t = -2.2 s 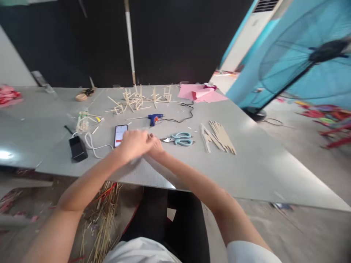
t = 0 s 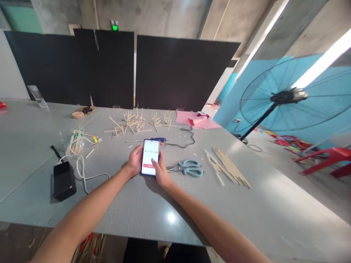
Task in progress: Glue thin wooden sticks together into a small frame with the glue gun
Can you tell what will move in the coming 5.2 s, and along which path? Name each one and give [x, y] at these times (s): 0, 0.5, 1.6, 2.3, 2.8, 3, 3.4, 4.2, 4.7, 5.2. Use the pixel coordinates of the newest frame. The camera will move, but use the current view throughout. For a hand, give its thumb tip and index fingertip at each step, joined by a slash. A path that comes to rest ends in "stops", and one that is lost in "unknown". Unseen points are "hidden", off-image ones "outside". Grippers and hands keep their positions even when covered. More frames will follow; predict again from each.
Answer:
black smartphone: [150, 157] [150, 159] [149, 161] [150, 165] stops
left hand: [142, 145]/[154, 146] [144, 145]/[154, 147] [146, 147]/[154, 149] [146, 152]/[154, 152] stops
right hand: [152, 158]/[156, 149] [147, 173]/[160, 151] [150, 170]/[157, 151] [154, 166]/[156, 151] [157, 171]/[155, 151] [156, 173]/[155, 151] [154, 173]/[155, 151] [153, 171]/[155, 151] stops

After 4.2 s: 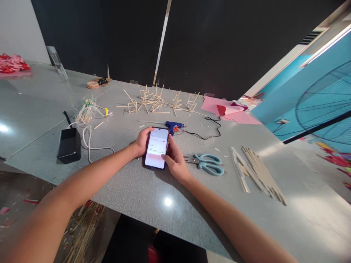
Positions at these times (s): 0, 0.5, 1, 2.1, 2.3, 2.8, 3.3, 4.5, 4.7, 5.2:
left hand: [157, 129]/[165, 134] [156, 129]/[163, 133] [157, 131]/[165, 135] [157, 132]/[162, 135] [157, 132]/[163, 135] [157, 132]/[162, 135] [157, 132]/[161, 135] [158, 130]/[162, 134] [153, 125]/[162, 132] [152, 124]/[165, 128]
right hand: [160, 155]/[168, 133] [160, 154]/[167, 133] [160, 153]/[168, 133] [152, 159]/[170, 133] [156, 155]/[170, 134] [150, 165]/[171, 135] [154, 157]/[171, 133] [164, 152]/[168, 133] [162, 152]/[166, 138] [162, 154]/[164, 142]

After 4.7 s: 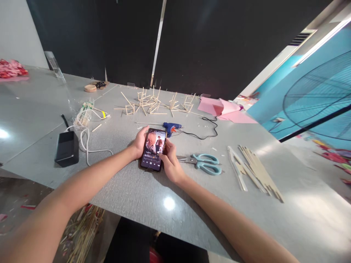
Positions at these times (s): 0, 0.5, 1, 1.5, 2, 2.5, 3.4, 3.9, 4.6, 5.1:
black smartphone: [154, 150] [153, 149] [153, 148] [152, 148] [153, 148] [153, 148] [153, 147] [153, 147] [153, 148] [150, 141]
left hand: [150, 127]/[160, 134] [149, 126]/[163, 130] [149, 127]/[163, 132] [150, 127]/[163, 132] [150, 127]/[163, 133] [149, 127]/[162, 133] [149, 127]/[162, 132] [149, 127]/[161, 133] [150, 127]/[163, 131] [144, 122]/[160, 123]
right hand: [160, 153]/[164, 139] [160, 155]/[162, 143] [161, 159]/[161, 140] [154, 156]/[161, 139] [155, 160]/[160, 139] [161, 158]/[161, 140] [153, 167]/[163, 136] [154, 166]/[164, 137] [155, 166]/[164, 136] [165, 154]/[167, 134]

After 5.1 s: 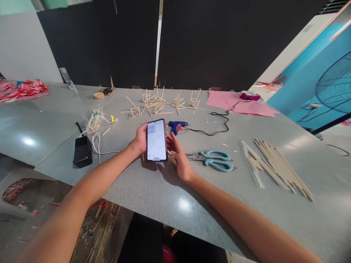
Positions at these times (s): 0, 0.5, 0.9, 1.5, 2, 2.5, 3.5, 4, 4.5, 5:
black smartphone: [156, 140] [146, 132] [151, 140] [160, 155] [160, 162] [160, 159] stops
left hand: [149, 123]/[164, 123] [137, 115]/[151, 113] [144, 119]/[159, 118] [152, 132]/[167, 132] [157, 133]/[166, 141] [161, 136]/[169, 142] stops
right hand: [171, 152]/[171, 133] [149, 168]/[143, 159] [157, 163]/[156, 161] [172, 147]/[170, 147] [171, 145]/[174, 149] [173, 147]/[178, 156] [180, 148]/[180, 148] [175, 148]/[177, 150] [179, 150]/[179, 150] [179, 151]/[179, 151]

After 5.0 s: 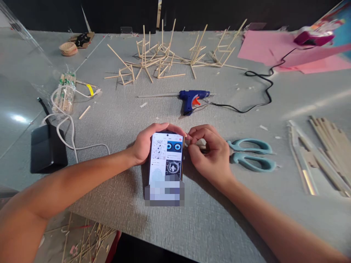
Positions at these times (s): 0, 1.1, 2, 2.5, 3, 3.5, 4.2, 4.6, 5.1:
left hand: [168, 122]/[182, 137] [167, 130]/[181, 136] [167, 130]/[181, 136] [166, 131]/[182, 136] [163, 137]/[181, 135] [167, 131]/[181, 135] [168, 129]/[182, 136] stops
right hand: [193, 145]/[194, 148] [194, 146]/[193, 149] [192, 145]/[192, 148] [193, 144]/[191, 148] [194, 144]/[192, 148] [191, 154]/[181, 143] [194, 144]/[189, 137] [192, 139]/[188, 135] [190, 137]/[188, 137]

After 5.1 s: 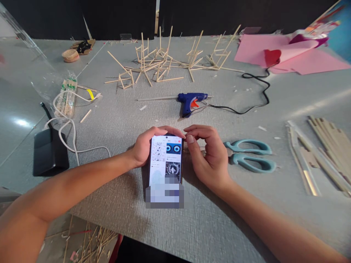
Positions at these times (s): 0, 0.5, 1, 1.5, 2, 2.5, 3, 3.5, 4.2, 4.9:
left hand: [167, 130]/[180, 137] [167, 131]/[182, 138] [171, 133]/[184, 141] [172, 135]/[184, 141] [169, 145]/[186, 139] [175, 146]/[187, 137] [172, 145]/[186, 137] [173, 143]/[186, 137] [175, 141]/[186, 138] [175, 139]/[186, 137]

